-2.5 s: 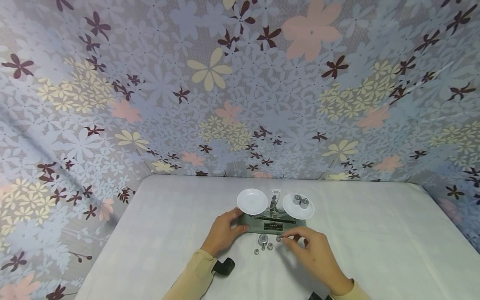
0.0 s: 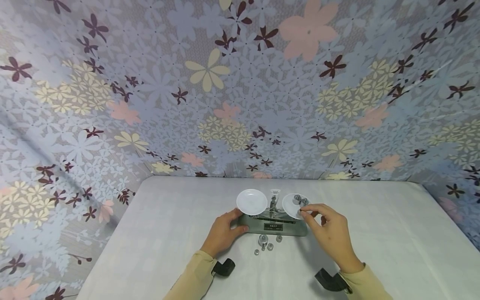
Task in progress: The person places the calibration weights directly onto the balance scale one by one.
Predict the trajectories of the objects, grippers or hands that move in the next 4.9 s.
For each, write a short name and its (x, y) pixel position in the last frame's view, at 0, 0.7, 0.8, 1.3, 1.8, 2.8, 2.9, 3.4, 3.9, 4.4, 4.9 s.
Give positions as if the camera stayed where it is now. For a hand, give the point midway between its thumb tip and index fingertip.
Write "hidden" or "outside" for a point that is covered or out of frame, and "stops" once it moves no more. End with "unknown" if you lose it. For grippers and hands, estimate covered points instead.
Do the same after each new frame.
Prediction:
right hand: (306, 210) (306, 210) (306, 210) (307, 209) (307, 208) (297, 218) (295, 220) (288, 230) (283, 236) (279, 242) (276, 245)

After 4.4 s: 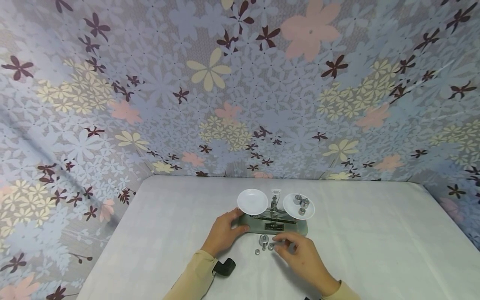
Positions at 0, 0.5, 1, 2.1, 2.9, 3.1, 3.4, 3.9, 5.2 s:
small steel calibration weight: (271, 247) (271, 247) (271, 247) (271, 248) (272, 246) (273, 244) (275, 241) (279, 234) (292, 216)
right hand: (279, 242) (277, 245) (276, 245) (278, 246) (279, 242) (280, 240) (282, 236) (286, 232) (300, 212)

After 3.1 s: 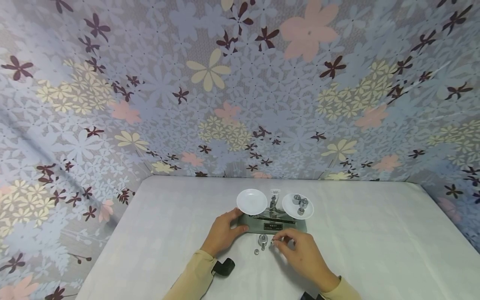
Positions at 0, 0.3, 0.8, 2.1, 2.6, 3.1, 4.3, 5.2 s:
small steel calibration weight: (272, 243) (274, 241) (279, 234) (291, 216) (291, 210) stops
right hand: (279, 239) (281, 236) (285, 232) (299, 212) (299, 206) stops

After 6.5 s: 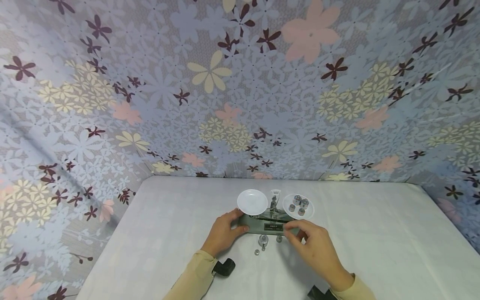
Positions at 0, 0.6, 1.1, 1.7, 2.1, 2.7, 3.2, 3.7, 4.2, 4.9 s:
right hand: (289, 229) (287, 236) (286, 238) (287, 239) (286, 239) stops

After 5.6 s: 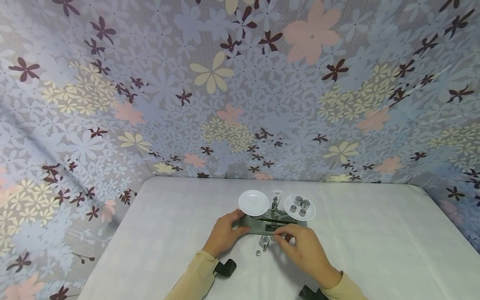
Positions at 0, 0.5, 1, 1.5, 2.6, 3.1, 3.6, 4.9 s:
small steel calibration weight: (273, 238) (270, 229) (269, 225) (268, 221) (262, 209) (261, 208) stops
right hand: (279, 234) (278, 227) (276, 223) (274, 218) (269, 207) stops

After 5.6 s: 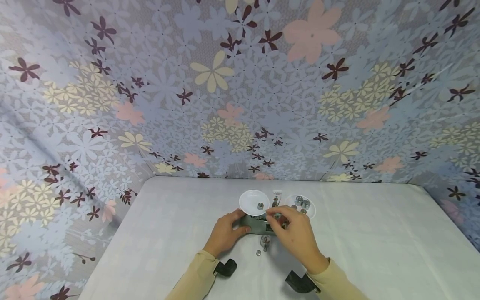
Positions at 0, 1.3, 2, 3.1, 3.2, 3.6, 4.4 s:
right hand: (272, 214) (271, 232) stops

